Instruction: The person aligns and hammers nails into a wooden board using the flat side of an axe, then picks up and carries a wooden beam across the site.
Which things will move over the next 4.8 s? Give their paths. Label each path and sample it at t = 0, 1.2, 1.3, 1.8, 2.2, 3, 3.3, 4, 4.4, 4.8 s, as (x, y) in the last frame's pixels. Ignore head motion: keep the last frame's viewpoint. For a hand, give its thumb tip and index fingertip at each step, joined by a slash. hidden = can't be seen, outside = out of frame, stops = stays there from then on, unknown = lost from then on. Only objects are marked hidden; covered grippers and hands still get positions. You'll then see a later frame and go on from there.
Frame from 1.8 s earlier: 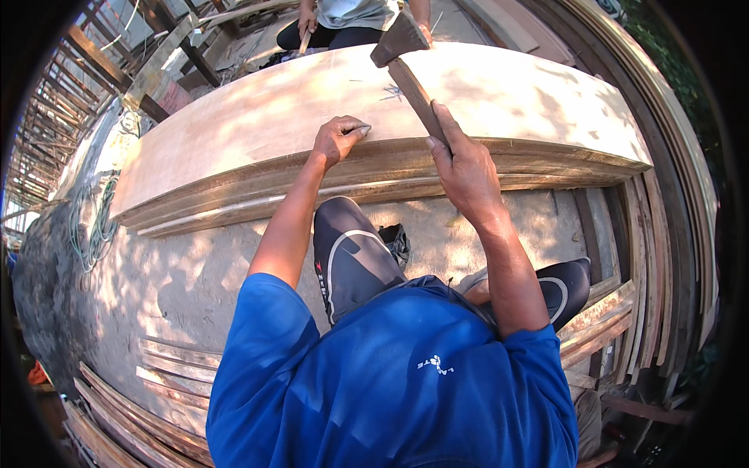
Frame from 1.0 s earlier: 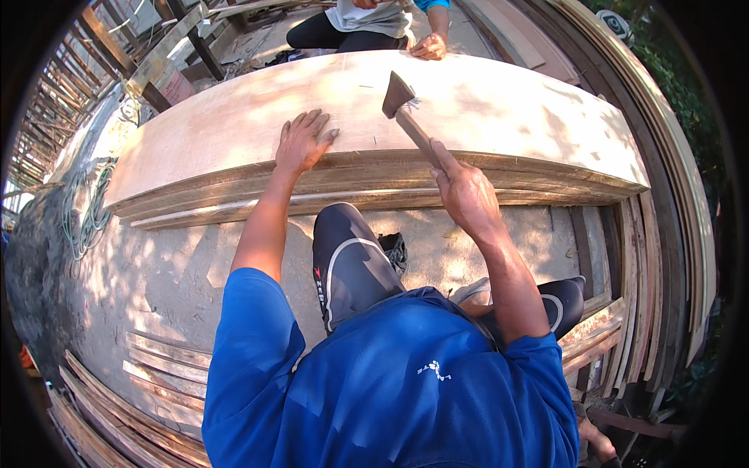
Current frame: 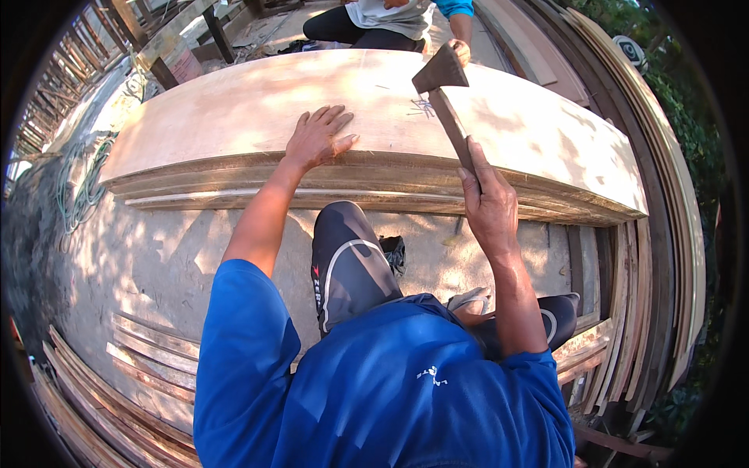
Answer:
axe with wooden handle: (449, 117) (442, 117) (419, 163) (419, 178) (428, 188) (383, 128) (327, 135) (350, 112) (340, 109) (329, 142)
steel nail: (382, 87) (382, 87) (376, 86) (355, 86) (333, 87) (301, 136) (300, 134) (293, 142) hidden hidden
left hand: (353, 140)/(348, 114) (359, 138)/(353, 110) (360, 139)/(352, 112) (384, 87)/(387, 83) (328, 91)/(332, 85) (304, 137)/(303, 136) (303, 138)/(302, 136) (261, 139)/(255, 125) stops
right hand: (467, 172)/(473, 139) (446, 179)/(456, 144) (437, 205)/(439, 173) (427, 212)/(436, 185) (431, 214)/(439, 187) (402, 174)/(408, 136) (358, 169)/(349, 135) (374, 155)/(371, 115) (366, 154)/(363, 117) (364, 176)/(352, 144)

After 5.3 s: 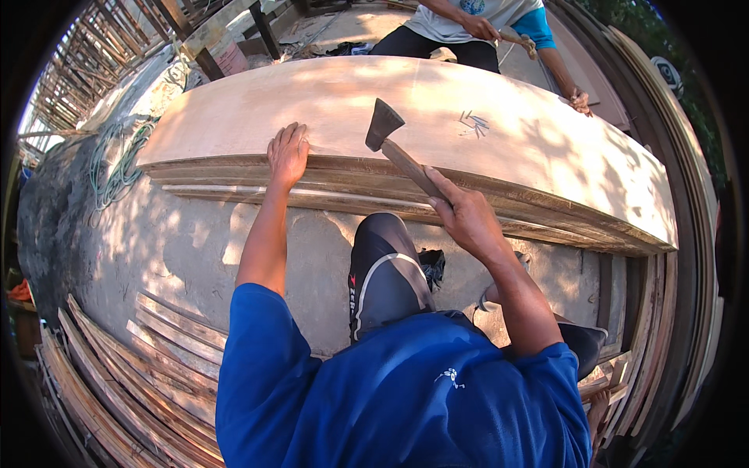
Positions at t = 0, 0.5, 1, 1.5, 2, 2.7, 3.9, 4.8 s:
axe with wooden handle: (407, 164) (584, 247) (568, 260) (556, 258) (561, 265) (555, 261) (625, 278) (496, 208)
left hand: (305, 142)/(302, 125) (462, 139)/(459, 126) (456, 131)/(449, 125) (393, 114)/(390, 104) (417, 97)/(428, 105) (464, 117)/(458, 117) (381, 112)/(377, 113) (367, 132)/(367, 135)
right hand: (436, 201)/(433, 171) (577, 273)/(587, 252) (562, 280)/(569, 262) (549, 278)/(558, 259) (556, 279)/(565, 263) (546, 281)/(558, 266) (608, 306)/(625, 279) (502, 236)/(507, 222)

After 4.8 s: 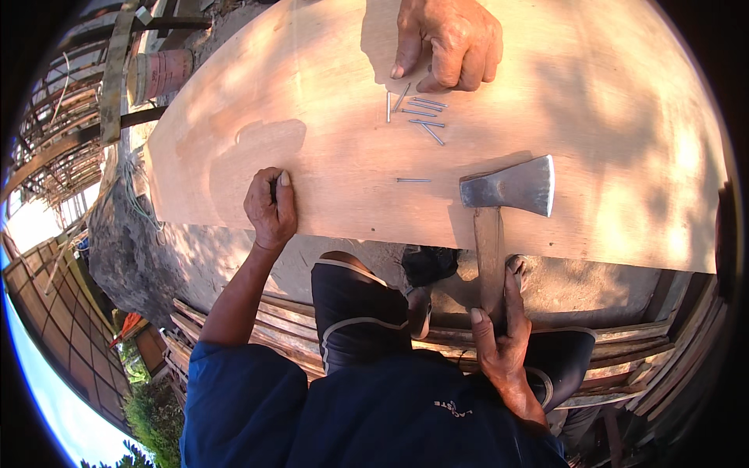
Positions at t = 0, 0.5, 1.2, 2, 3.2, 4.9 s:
axe with wooden handle: (490, 246) (502, 269) (550, 395) (276, 359) (181, 290) (217, 232)
left hand: (280, 174)/(284, 175) (299, 174)/(293, 172) (343, 417)/(343, 409) (227, 388)/(238, 390) (166, 321)/(173, 320) (193, 212)/(198, 207)
right hand: (479, 312)/(503, 272) (490, 321)/(492, 320) (543, 415)/(550, 416) (287, 383)/(305, 388) (187, 326)/(196, 311) (216, 256)/(226, 242)

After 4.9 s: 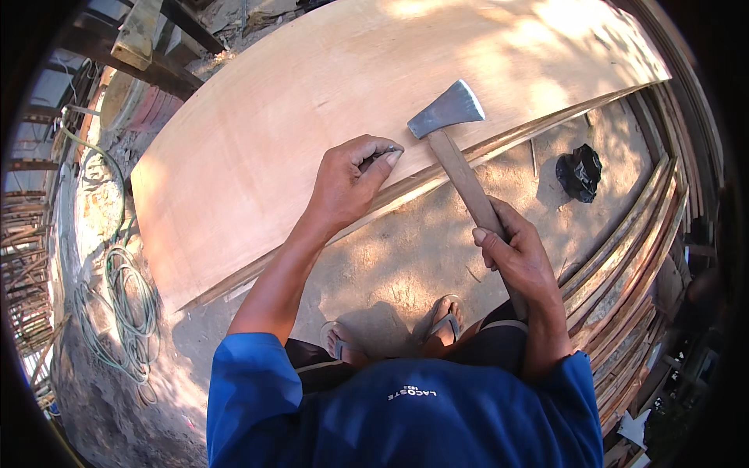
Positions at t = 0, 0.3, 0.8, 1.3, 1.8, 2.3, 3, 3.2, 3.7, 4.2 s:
axe with wooden handle: (465, 181) (488, 190) (535, 216) (455, 151) (450, 178) (446, 184) (490, 159) (460, 132) (574, 150) (527, 157)
steel nail: (396, 152) (404, 145) (408, 133) (394, 134) (396, 139) hidden hidden hidden hidden hidden
steel nail: hidden hidden hidden hidden hidden hidden hidden hidden (248, 294) (237, 269)
left hand: (393, 159)/(394, 154) (403, 149)/(399, 141) (408, 144)/(397, 138) (397, 146)/(391, 139) (400, 148)/(394, 142) (307, 178)/(309, 155) (394, 229)/(396, 219) (391, 225)/(396, 222) (270, 194)/(272, 181) (245, 204)/(245, 200)
right hand: (477, 232)/(478, 202) (487, 229)/(485, 203) (527, 251)/(531, 217) (498, 215)/(499, 166) (498, 218)/(491, 171) (492, 217)/(490, 173) (511, 216)/(513, 168) (489, 208)/(489, 160) (531, 213)/(575, 172) (503, 225)/(528, 181)

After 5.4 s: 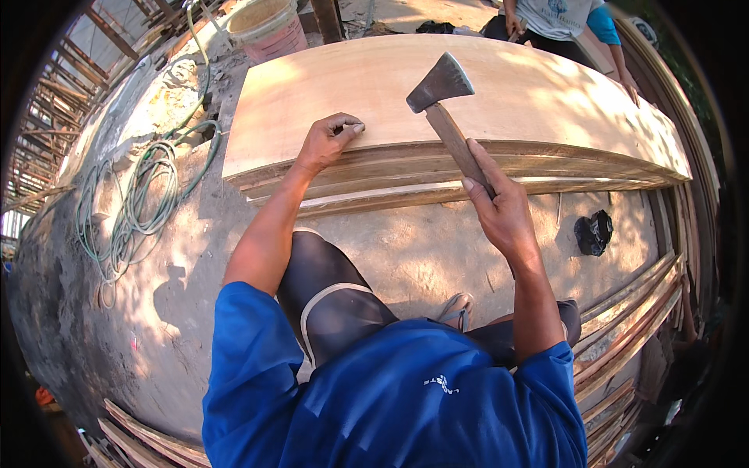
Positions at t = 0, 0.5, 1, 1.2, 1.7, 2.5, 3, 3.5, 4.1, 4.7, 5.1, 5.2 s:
axe with wooden handle: (454, 140) (443, 139) (390, 134) (393, 98) (413, 64) (420, 88) (384, 146) (419, 182) (418, 243) (449, 258) (469, 259) (468, 263)
left hand: (361, 126)/(361, 127) (356, 129)/(356, 130) (359, 132)/(361, 131) (356, 133)/(359, 131) (322, 116)/(323, 94) (298, 108)/(299, 100) (302, 107)/(299, 97) (302, 109)/(299, 98) (289, 108)/(286, 99) (297, 107)/(297, 100) (300, 104)/(304, 100) (295, 108)/(299, 105)
right hand: (474, 181)/(478, 143) (462, 176)/(464, 139) (427, 163)/(413, 129) (433, 144)/(422, 105) (427, 133)/(430, 85) (424, 149)/(426, 109) (419, 174)/(407, 143) (434, 207)/(431, 178) (426, 262)/(427, 236) (431, 248)/(432, 248) (463, 252)/(464, 252) (449, 252)/(453, 253)

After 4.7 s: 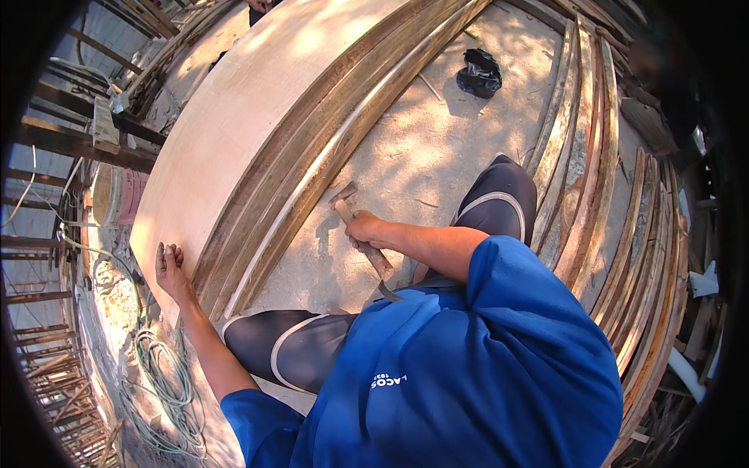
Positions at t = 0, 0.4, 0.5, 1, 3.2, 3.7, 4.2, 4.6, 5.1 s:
axe with wooden handle: (358, 229) (387, 206) (390, 209) (386, 214) stops
left hand: (166, 249)/(164, 242) (164, 246)/(166, 239) (165, 251)/(167, 245) (189, 223)/(184, 217) unknown
right hand: (345, 233)/(346, 232) (379, 205)/(382, 203) (370, 216)/(376, 212) (327, 217)/(330, 207) (416, 122)/(416, 116) (414, 121)/(415, 119) (415, 126)/(416, 123) stops

